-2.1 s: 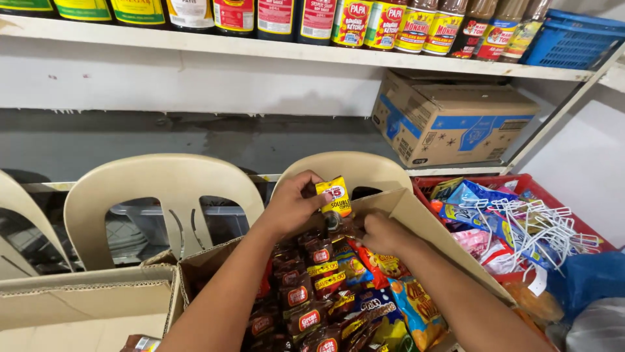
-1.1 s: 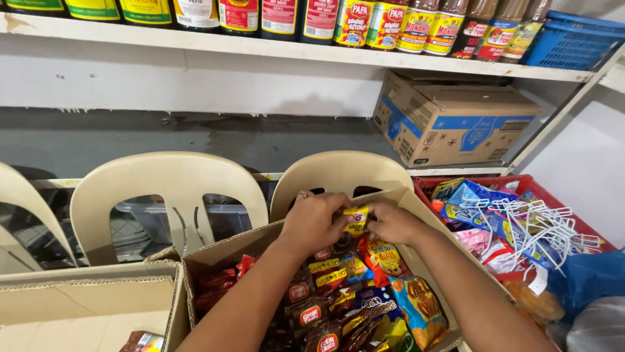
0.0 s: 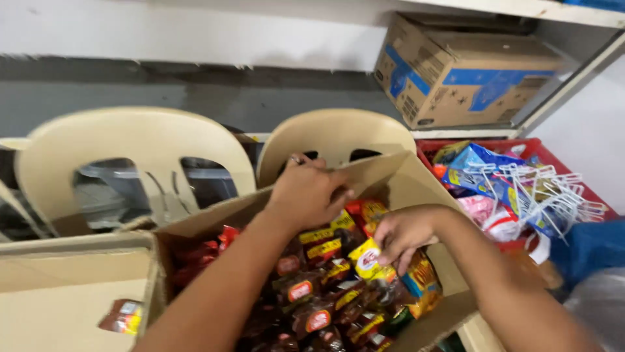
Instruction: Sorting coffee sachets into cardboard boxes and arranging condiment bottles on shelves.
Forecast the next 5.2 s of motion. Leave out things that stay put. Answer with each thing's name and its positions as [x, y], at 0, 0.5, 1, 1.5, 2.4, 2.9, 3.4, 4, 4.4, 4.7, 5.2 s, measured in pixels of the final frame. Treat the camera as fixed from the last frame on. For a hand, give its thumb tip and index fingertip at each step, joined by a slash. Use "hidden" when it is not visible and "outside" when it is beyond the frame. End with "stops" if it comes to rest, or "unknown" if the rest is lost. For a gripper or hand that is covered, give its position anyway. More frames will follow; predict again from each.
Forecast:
yellow Blend 45 coffee sachet: [374, 266] [378, 276] [380, 272] [372, 278] [370, 272] hidden hidden hidden hidden hidden hidden
yellow Blend 45 coffee sachet: [123, 317] [123, 317] [123, 317] [123, 317] [123, 317] [123, 317] [123, 317] [168, 327] outside [25, 346] [4, 320]
cardboard box filled with sachets: [317, 269] [332, 265] stops
left hand: [347, 196]/[338, 187] [362, 247]/[371, 236] [362, 250]/[363, 240] [358, 245]/[367, 234] [363, 241]/[371, 240] [306, 228]/[320, 208] outside outside outside outside outside
right hand: [378, 253]/[375, 253] [387, 277]/[389, 273] [381, 275]/[405, 266] [399, 284]/[390, 277] [407, 279]/[386, 281] [382, 223]/[372, 210] outside outside/[114, 327] outside/[65, 349] [29, 349]/[31, 315] outside/[39, 328]

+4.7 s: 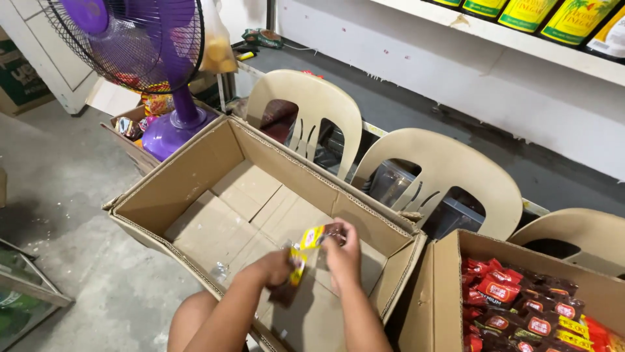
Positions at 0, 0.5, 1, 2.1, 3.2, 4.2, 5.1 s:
yellow Blend 45 coffee sachet: [318, 236] [323, 215] [313, 216] [319, 214] outside hidden outside
yellow Blend 45 coffee sachet: [291, 274] [301, 230] [292, 219] [293, 214] outside outside outside
left hand: [297, 266]/[292, 259] [307, 239]/[300, 213] [293, 223]/[293, 210] [289, 223]/[292, 210] outside outside outside
right hand: [324, 240]/[332, 222] [318, 236]/[333, 232] [308, 238]/[324, 214] [311, 233]/[328, 210] outside outside outside

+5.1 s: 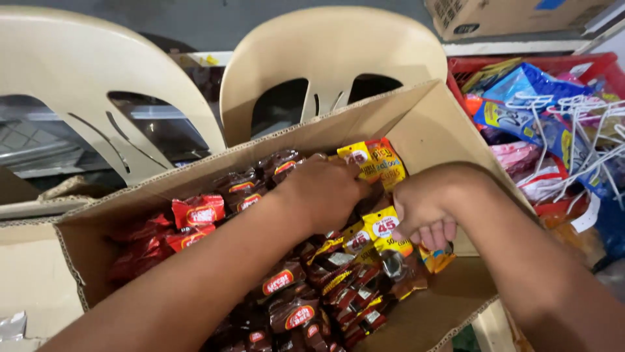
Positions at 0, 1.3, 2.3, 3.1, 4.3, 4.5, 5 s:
yellow Blend 45 coffee sachet: [394, 249] [395, 249] [360, 322] stops
yellow Blend 45 coffee sachet: [358, 163] hidden [337, 240] stops
cardboard box filled with sachets: [298, 240] [298, 240] [309, 266] [304, 269] [295, 285] [300, 284] [311, 296]
left hand: [347, 204]/[363, 192] [341, 186]/[349, 181] outside outside outside outside outside/[176, 329]
right hand: [395, 235]/[421, 239] [378, 230]/[388, 228] outside outside outside outside outside

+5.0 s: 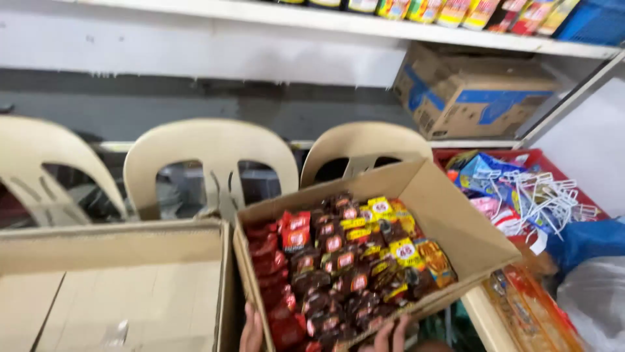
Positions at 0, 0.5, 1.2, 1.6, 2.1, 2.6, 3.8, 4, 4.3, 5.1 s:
cardboard box filled with sachets: [361, 259] [376, 247] [365, 222] [364, 232] [376, 243] [363, 178] stops
large open cardboard box: [109, 293] [109, 293] [109, 293] [109, 293] [109, 293] [77, 285] [69, 282] [38, 282] [38, 282] [19, 324]
left hand: [263, 301]/[257, 283] [323, 313]/[263, 278] [313, 306]/[254, 282] [295, 306]/[244, 279] [293, 318]/[238, 292] outside outside [137, 321]/[57, 334] [200, 241]/[200, 229] [180, 269]/[184, 241]
right hand: [342, 301]/[356, 290] [359, 306]/[385, 286] [457, 252]/[448, 239] [460, 266]/[450, 254] [428, 292]/[464, 279] outside unknown

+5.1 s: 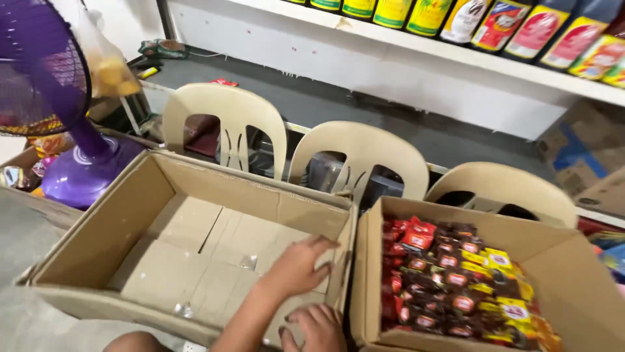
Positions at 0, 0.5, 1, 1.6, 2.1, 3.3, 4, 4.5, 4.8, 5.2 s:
large open cardboard box: [205, 254] [200, 238] stops
red-capped vinegar bottle with yellow label: [431, 15] [431, 15] [428, 0] outside [423, 17] [319, 225] [321, 231] [323, 232] [323, 233] [313, 238]
left hand: [330, 265]/[338, 247] [406, 84]/[415, 54] outside outside [419, 23]/outside [320, 238]/[322, 214] [323, 242]/[322, 228] [323, 242]/[319, 224] [322, 244]/[318, 227] [309, 249]/[303, 238]
right hand: [284, 335]/[292, 326] [408, 138]/[419, 117] outside outside outside [322, 218]/[329, 211] [328, 223]/[335, 215] [329, 228]/[334, 219] [327, 228]/[334, 220] [305, 209]/[322, 200]

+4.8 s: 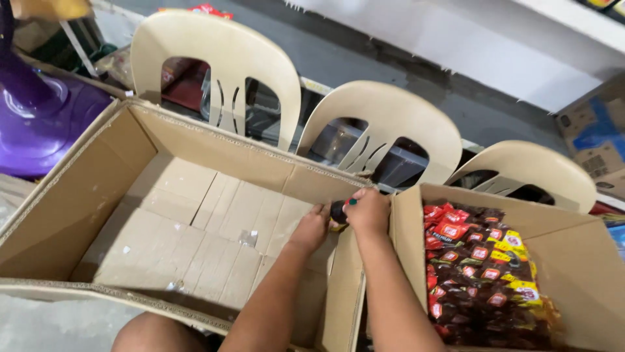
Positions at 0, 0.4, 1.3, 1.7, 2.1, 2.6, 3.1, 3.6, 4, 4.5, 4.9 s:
red-capped vinegar bottle with yellow label: [339, 214] [330, 223] hidden hidden hidden hidden hidden hidden hidden [332, 241] [332, 241]
red-capped vinegar bottle with yellow label: outside outside outside outside outside outside outside outside outside [402, 113] [325, 199]
left hand: [334, 225]/[330, 205] [323, 234]/[314, 219] outside [482, 1]/outside [468, 2]/outside outside outside outside outside [403, 164]/[396, 95] [322, 226]/[314, 181]
right hand: [345, 210]/[353, 200] [331, 194]/[351, 182] outside outside outside outside outside outside outside [419, 97]/[415, 62] [330, 200]/[334, 185]

